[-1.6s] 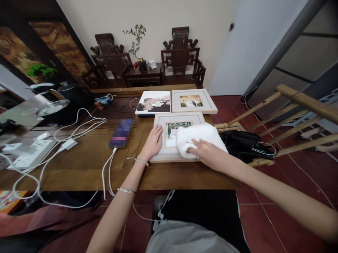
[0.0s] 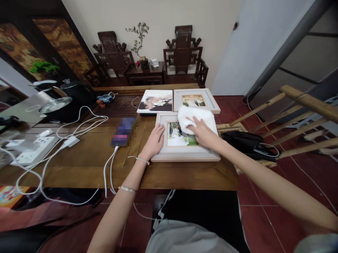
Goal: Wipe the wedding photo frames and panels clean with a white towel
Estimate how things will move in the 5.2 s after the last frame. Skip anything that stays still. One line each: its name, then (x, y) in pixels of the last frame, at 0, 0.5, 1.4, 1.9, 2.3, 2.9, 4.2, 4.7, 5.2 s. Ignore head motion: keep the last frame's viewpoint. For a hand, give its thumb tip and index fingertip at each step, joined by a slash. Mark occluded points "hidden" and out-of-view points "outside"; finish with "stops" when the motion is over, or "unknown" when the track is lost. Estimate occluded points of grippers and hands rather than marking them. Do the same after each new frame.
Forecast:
white towel: (196, 120) (198, 133) (192, 117) (196, 151) (190, 116) (191, 150) (209, 141) (186, 142) (225, 138)
right hand: (201, 134)/(183, 126) (201, 145)/(185, 143) (193, 128)/(179, 125) (203, 165)/(181, 164) (192, 128)/(177, 122) (197, 163)/(176, 164) (207, 154)/(193, 156) (178, 155)/(172, 156) (223, 151)/(210, 151)

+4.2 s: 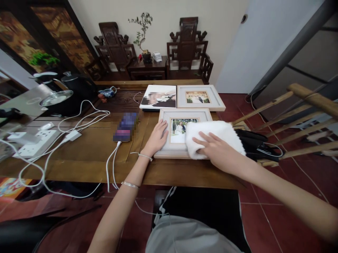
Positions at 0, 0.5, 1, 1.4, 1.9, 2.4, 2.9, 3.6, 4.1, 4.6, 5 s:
white towel: (214, 139) (190, 139) (230, 136) (202, 107) (198, 110) (224, 140) (202, 109) (201, 146) (198, 112) (203, 151) (201, 115)
right hand: (211, 151)/(196, 154) (181, 152)/(175, 153) (227, 149)/(214, 149) (197, 116)/(190, 114) (190, 118)/(186, 120) (229, 154)/(208, 153) (206, 120)/(192, 116) (209, 160)/(187, 156) (199, 122)/(185, 116) (212, 166)/(186, 163) (202, 127)/(187, 120)

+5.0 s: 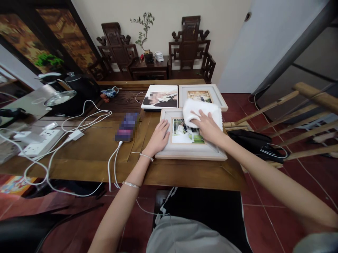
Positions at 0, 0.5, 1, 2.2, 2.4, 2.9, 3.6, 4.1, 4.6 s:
white towel: (202, 115) (202, 134) (191, 135) (184, 125) (181, 112) (182, 138) (192, 143) (234, 141) (204, 104)
left hand: (169, 132)/(171, 124) (169, 132)/(171, 124) (168, 132)/(171, 124) (167, 125)/(168, 117) (167, 125)/(165, 114) (160, 123)/(168, 118) (166, 130)/(171, 124) stops
right hand: (204, 127)/(188, 120) (205, 148)/(185, 145) (196, 149)/(177, 145) (177, 136)/(170, 134) (173, 121)/(167, 119) (173, 153)/(167, 150) (182, 155)/(177, 155) (225, 153)/(216, 155) (202, 113)/(190, 111)

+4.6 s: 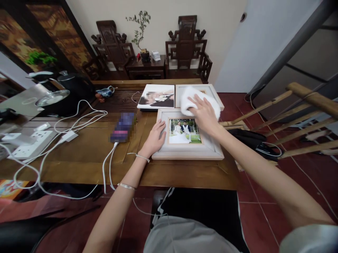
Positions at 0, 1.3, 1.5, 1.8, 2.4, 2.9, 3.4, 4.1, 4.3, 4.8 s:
white towel: (200, 104) (219, 148) (208, 106) (199, 114) (200, 147) (197, 117) (200, 152) (195, 123) (198, 142) (186, 125)
right hand: (198, 113)/(187, 111) (238, 160)/(212, 161) (223, 123)/(203, 119) (199, 123)/(187, 123) (208, 161)/(184, 156) (198, 128)/(184, 124) (208, 166)/(185, 165) (192, 136)/(179, 131) (199, 157)/(180, 154) (185, 137)/(172, 133)

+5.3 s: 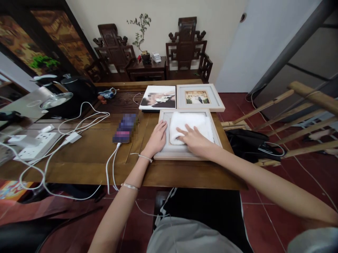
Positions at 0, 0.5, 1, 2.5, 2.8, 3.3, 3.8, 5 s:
white towel: (191, 129) (184, 138) (182, 117) (232, 140) (221, 122) (203, 124) (193, 141) (181, 128)
left hand: (164, 132)/(170, 124) (165, 127)/(167, 119) (165, 126)/(166, 117) (167, 132)/(169, 125) (167, 132)/(169, 125) (167, 132)/(169, 125) (167, 132)/(169, 124) (164, 125)/(167, 116)
right hand: (191, 141)/(175, 139) (184, 151)/(170, 149) (174, 127)/(167, 125) (221, 153)/(213, 154) (219, 131)/(207, 129) (199, 134)/(188, 131) (197, 156)/(177, 151) (179, 142)/(166, 138)

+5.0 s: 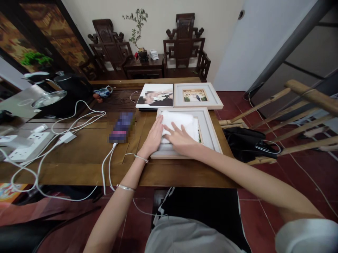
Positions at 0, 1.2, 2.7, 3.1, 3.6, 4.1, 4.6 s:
white towel: (178, 127) (223, 135) (221, 142) (231, 147) (219, 151) stops
light wooden frame with green garden wedding photo: (184, 131) (184, 131) (184, 133) (178, 119) (207, 89) (224, 95) (236, 93)
left hand: (161, 124)/(164, 115) (164, 131)/(168, 126) (161, 130)/(162, 133) (147, 124)/(153, 123) (171, 87)/(174, 87) (183, 105)/(185, 105) (186, 102)/(185, 103)
right hand: (177, 141)/(164, 137) (221, 147)/(207, 145) (239, 161)/(221, 160) (229, 160)/(217, 162) (256, 95)/(237, 96) (256, 108)/(255, 101) (274, 109)/(278, 100)

